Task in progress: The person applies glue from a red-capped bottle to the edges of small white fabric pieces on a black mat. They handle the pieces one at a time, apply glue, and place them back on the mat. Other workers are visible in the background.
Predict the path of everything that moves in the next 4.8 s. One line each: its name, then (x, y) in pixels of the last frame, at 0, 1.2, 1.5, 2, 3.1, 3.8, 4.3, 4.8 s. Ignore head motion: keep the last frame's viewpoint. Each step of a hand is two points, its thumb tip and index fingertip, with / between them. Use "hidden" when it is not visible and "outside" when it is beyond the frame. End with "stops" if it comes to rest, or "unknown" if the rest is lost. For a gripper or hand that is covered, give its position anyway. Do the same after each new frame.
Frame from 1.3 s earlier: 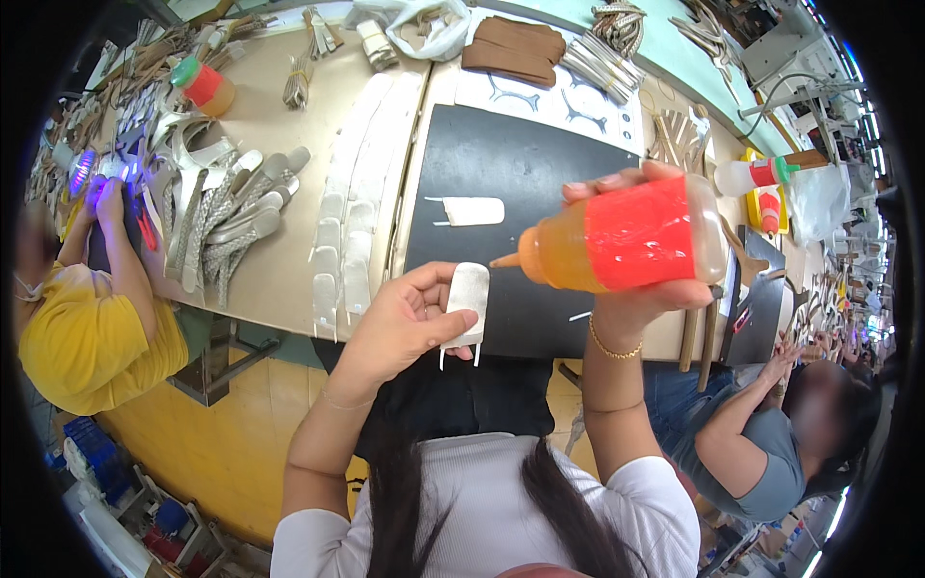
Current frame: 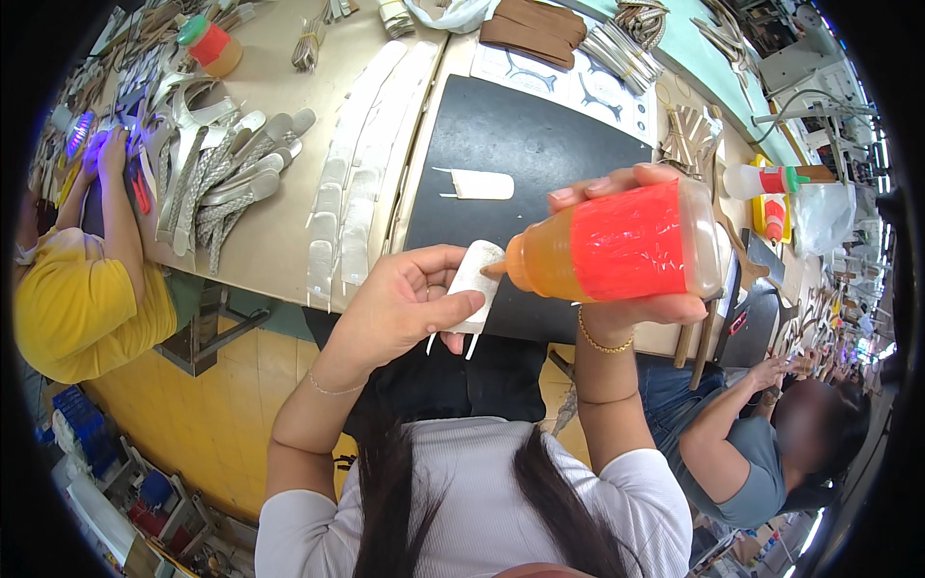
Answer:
orange glue bottle with red label: (614, 246) (663, 242) (676, 243) (701, 259) (647, 244) (646, 263) (634, 265) (738, 279)
small white fabric piece with strings: (474, 286) (356, 296) (352, 280) stops
small white fabric piece with strings: (483, 185) (483, 185) (483, 185) (485, 184) (495, 254) (500, 260) (500, 263) (446, 274)
left hand: (483, 299)/(492, 271) (357, 305)/(346, 291) (343, 289)/(321, 282) (478, 196)/(475, 168) (504, 249)/(509, 235) (511, 264)/(511, 235) (517, 272)/(514, 236) (449, 284)/(448, 249)
right hand: (697, 355)/(622, 162) (761, 307)/(689, 161) (767, 306)/(701, 164) (776, 329)/(726, 191) (695, 338)/(683, 170) (699, 399)/(695, 194) (677, 393)/(669, 192) (796, 360)/(782, 219)

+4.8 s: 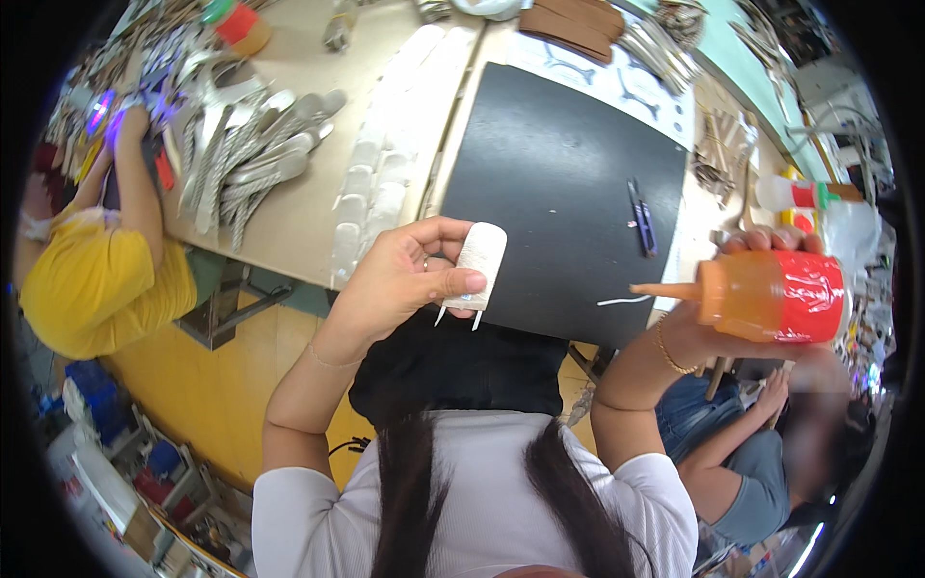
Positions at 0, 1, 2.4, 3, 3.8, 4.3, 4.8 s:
orange glue bottle with red label: (766, 296) (748, 281) outside stops
small white fabric piece with strings: (476, 266) (463, 146) (509, 94) stops
rubber-banded stack of beige pieces: (432, 7) (432, 7) (432, 7) outside (473, 74) (548, 279) (531, 270)
left hand: (478, 277)/(479, 240) (446, 160)/(442, 137) outside (435, 21)/outside (410, 80)/(414, 47) (515, 259)/(533, 237) (493, 260)/(515, 239)
right hand: (813, 385)/(815, 241) (803, 344)/(779, 220) (644, 164)/(603, 155) (661, 181)/(636, 171) (626, 234)/(626, 211) (552, 286)/(578, 266) (557, 302)/(574, 301)

